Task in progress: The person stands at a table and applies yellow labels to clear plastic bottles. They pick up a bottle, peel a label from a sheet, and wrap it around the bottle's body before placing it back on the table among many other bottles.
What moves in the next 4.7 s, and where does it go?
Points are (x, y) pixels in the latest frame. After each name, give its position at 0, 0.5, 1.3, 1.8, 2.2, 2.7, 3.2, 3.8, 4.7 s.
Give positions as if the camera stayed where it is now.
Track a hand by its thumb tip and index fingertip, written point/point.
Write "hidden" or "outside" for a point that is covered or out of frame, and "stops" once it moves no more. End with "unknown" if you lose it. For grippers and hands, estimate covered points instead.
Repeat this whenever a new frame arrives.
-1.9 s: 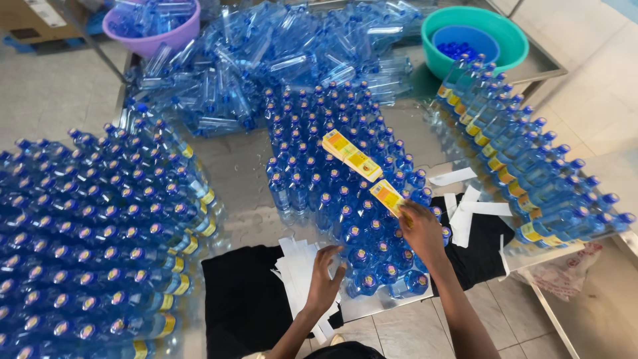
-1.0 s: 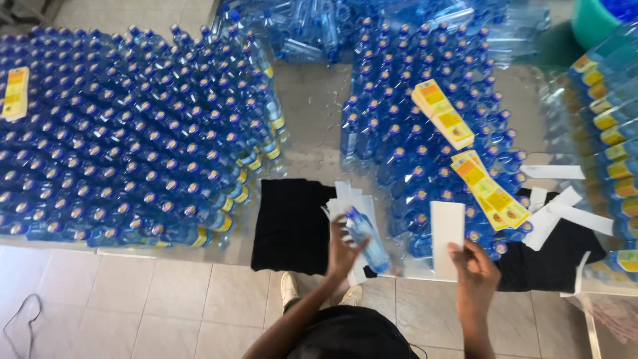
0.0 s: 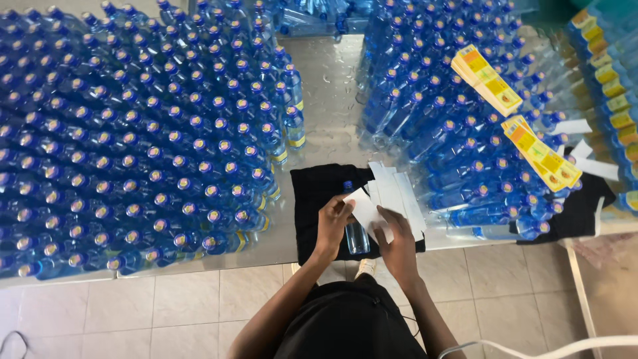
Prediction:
yellow label: (370, 215) (384, 204) (385, 207) (399, 187) (393, 190) (391, 198) (386, 209) (364, 201) (382, 200)
white label backing strip: hidden hidden hidden hidden hidden hidden hidden (341, 189) (374, 202)
left hand: (353, 201)/(355, 197) (374, 207)/(376, 204) (376, 202)/(376, 195) (378, 217)/(365, 196) (373, 201)/(368, 195) (378, 204)/(375, 194) (382, 209)/(383, 202) (321, 190)/(315, 181) (356, 207)/(366, 201)
right hand: (377, 225)/(379, 204) (379, 213)/(384, 194) (382, 212)/(379, 192) (429, 181)/(436, 180) (384, 207)/(391, 189) (383, 210)/(384, 194) (386, 208)/(379, 201) (395, 218)/(390, 226) (396, 193)/(388, 192)

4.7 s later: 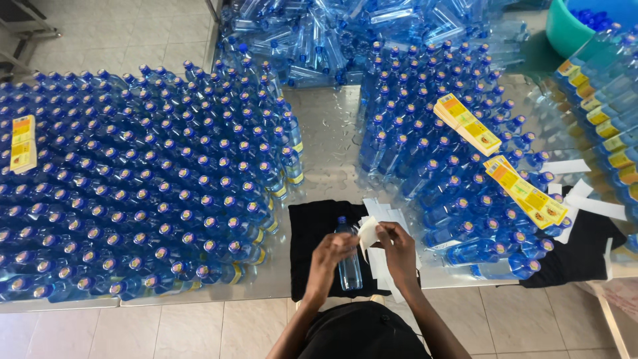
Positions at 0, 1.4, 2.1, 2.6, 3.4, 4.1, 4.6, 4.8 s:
yellow label: (367, 234) (462, 276) (332, 246) (343, 272) (347, 272) (346, 272) (339, 269) (332, 271)
white label backing strip: (359, 235) (374, 208) hidden hidden hidden hidden hidden hidden
left hand: (339, 239)/(351, 234) (382, 205)/(370, 196) (325, 256)/(323, 249) (335, 274)/(332, 275) (341, 270)/(338, 278) (343, 273)/(337, 277) (343, 272)/(335, 275) (336, 275)/(329, 276)
right hand: (381, 227)/(375, 226) (476, 282)/(471, 274) (358, 270)/(347, 271) (361, 271)/(364, 269) (364, 269)/(367, 269) (357, 272)/(367, 272) (345, 263)/(358, 256) (332, 269)/(335, 262)

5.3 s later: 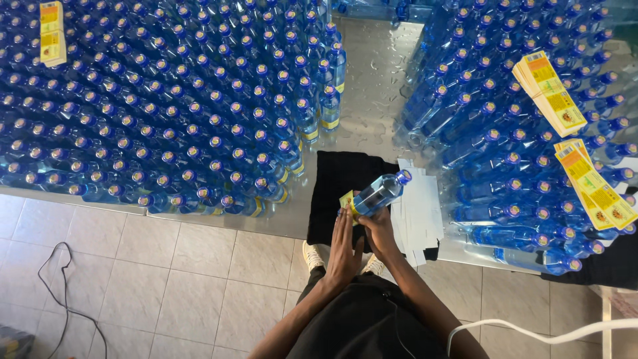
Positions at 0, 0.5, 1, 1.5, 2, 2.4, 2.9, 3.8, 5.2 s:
clear blue plastic bottle: (377, 195) (360, 203) (331, 129) stops
clear blue plastic bottle: hidden hidden hidden hidden hidden (488, 208) (487, 216) (398, 213) (418, 215)
yellow label: (351, 204) (346, 216) (339, 175) (334, 139) stops
yellow label: hidden hidden hidden hidden hidden (602, 184) (591, 185) (432, 211) (437, 198)
black cloth: (351, 195) (351, 195) (359, 206) (359, 205) (383, 201) stops
left hand: (361, 237)/(350, 211) (363, 222)/(351, 195) (369, 196)/(358, 170) (359, 184)/(353, 163) (384, 176)/(376, 154) (443, 202)/(447, 180) (496, 228)/(499, 202) (403, 192)/(387, 180) (430, 193)/(432, 192)
right hand: (350, 214)/(362, 192) (342, 220)/(366, 188) (320, 143)/(336, 122) (369, 194)/(380, 178) (394, 191)/(406, 173) (587, 216)/(592, 205) (611, 207)/(632, 201) (448, 235)/(447, 224) (438, 204)/(433, 188)

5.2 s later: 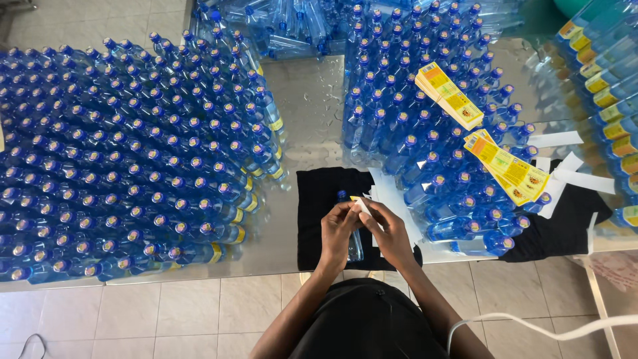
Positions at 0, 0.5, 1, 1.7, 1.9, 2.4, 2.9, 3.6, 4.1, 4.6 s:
yellow label: (364, 208) (370, 198) (356, 207) (355, 207) (359, 210) (331, 209) (352, 232) (378, 212) (371, 218) (382, 224)
white label backing strip: hidden hidden hidden hidden hidden (318, 189) (357, 215) (343, 217) (367, 218) (362, 214)
left hand: (358, 205)/(362, 204) (332, 201)/(335, 201) (333, 198)/(332, 202) (351, 206)/(346, 210) (352, 209)/(348, 212) (302, 191)/(302, 192) (362, 207)/(361, 197) (366, 226)/(353, 207) (379, 221)/(377, 194) (352, 195)/(367, 197)
right hand: (362, 214)/(358, 200) (400, 203)/(393, 209) (390, 206)/(385, 199) (366, 201)/(363, 193) (373, 197)/(368, 195) (398, 233)/(399, 228) (369, 206)/(365, 203) (405, 202)/(401, 204) (378, 216)/(372, 210) (393, 224)/(390, 218)

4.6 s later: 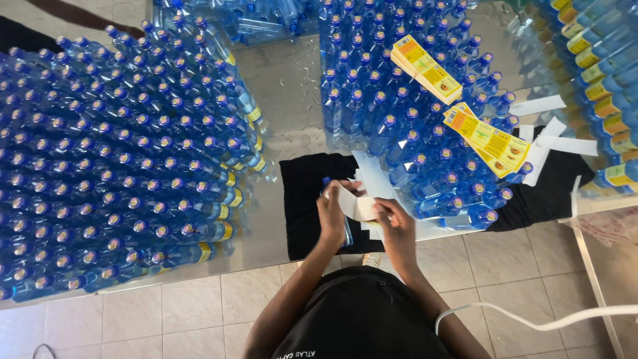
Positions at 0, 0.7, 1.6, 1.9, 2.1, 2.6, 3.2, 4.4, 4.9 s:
clear blue plastic bottle: (338, 213) (338, 213) (338, 213) (338, 213) (338, 213) (338, 213) (338, 213) (320, 207) (323, 193)
yellow label: (366, 208) (405, 207) (351, 209) (348, 205) (339, 225) (341, 232) (340, 233) (315, 233) (316, 216)
white label backing strip: (346, 200) (369, 182) hidden hidden hidden hidden hidden hidden hidden
left hand: (334, 182)/(349, 182) (359, 183)/(368, 181) (346, 215)/(339, 188) (334, 237)/(338, 240) (327, 232)/(329, 235) (331, 233)/(328, 240) (332, 234)/(327, 241) (318, 238)/(312, 236) (327, 237)/(303, 218)
right hand: (376, 208)/(373, 203) (434, 201)/(427, 197) (356, 203)/(359, 196) (353, 204)/(355, 203) (349, 216)/(351, 218) (350, 229)/(357, 228) (349, 230)/(356, 230) (317, 233)/(319, 221) (314, 229)/(319, 205)

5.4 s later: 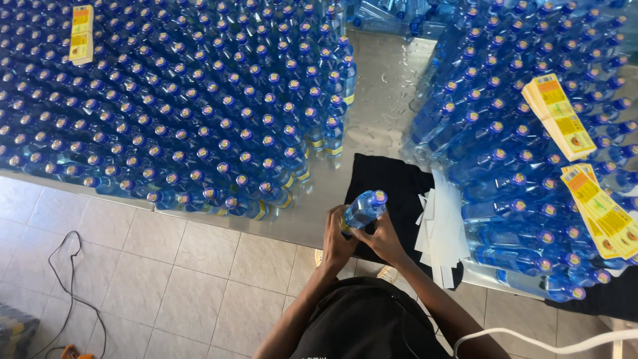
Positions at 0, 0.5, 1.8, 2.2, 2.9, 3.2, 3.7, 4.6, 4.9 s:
clear blue plastic bottle: (363, 210) (325, 158) (322, 140) stops
clear blue plastic bottle: hidden hidden (508, 207) (495, 205) (393, 234) (408, 233) stops
yellow label: (346, 225) hidden (330, 152) stops
yellow label: hidden hidden (583, 202) (617, 195) (433, 215) (431, 212) (415, 216) (429, 219) (428, 220)
left hand: (360, 230)/(347, 208) (330, 221)/(307, 196) (494, 222)/(503, 193) (490, 215)/(486, 185) (397, 210)/(389, 196) (389, 199)/(398, 201) (391, 204)/(396, 202) (417, 212)/(419, 213) (421, 212)/(423, 213)
right hand: (352, 231)/(362, 207) (321, 174)/(332, 158) (608, 228)/(630, 219) outside (460, 233)/(460, 224) (443, 245)/(444, 234) (413, 236)/(425, 215) (420, 222)/(428, 206) (424, 220)/(423, 205)

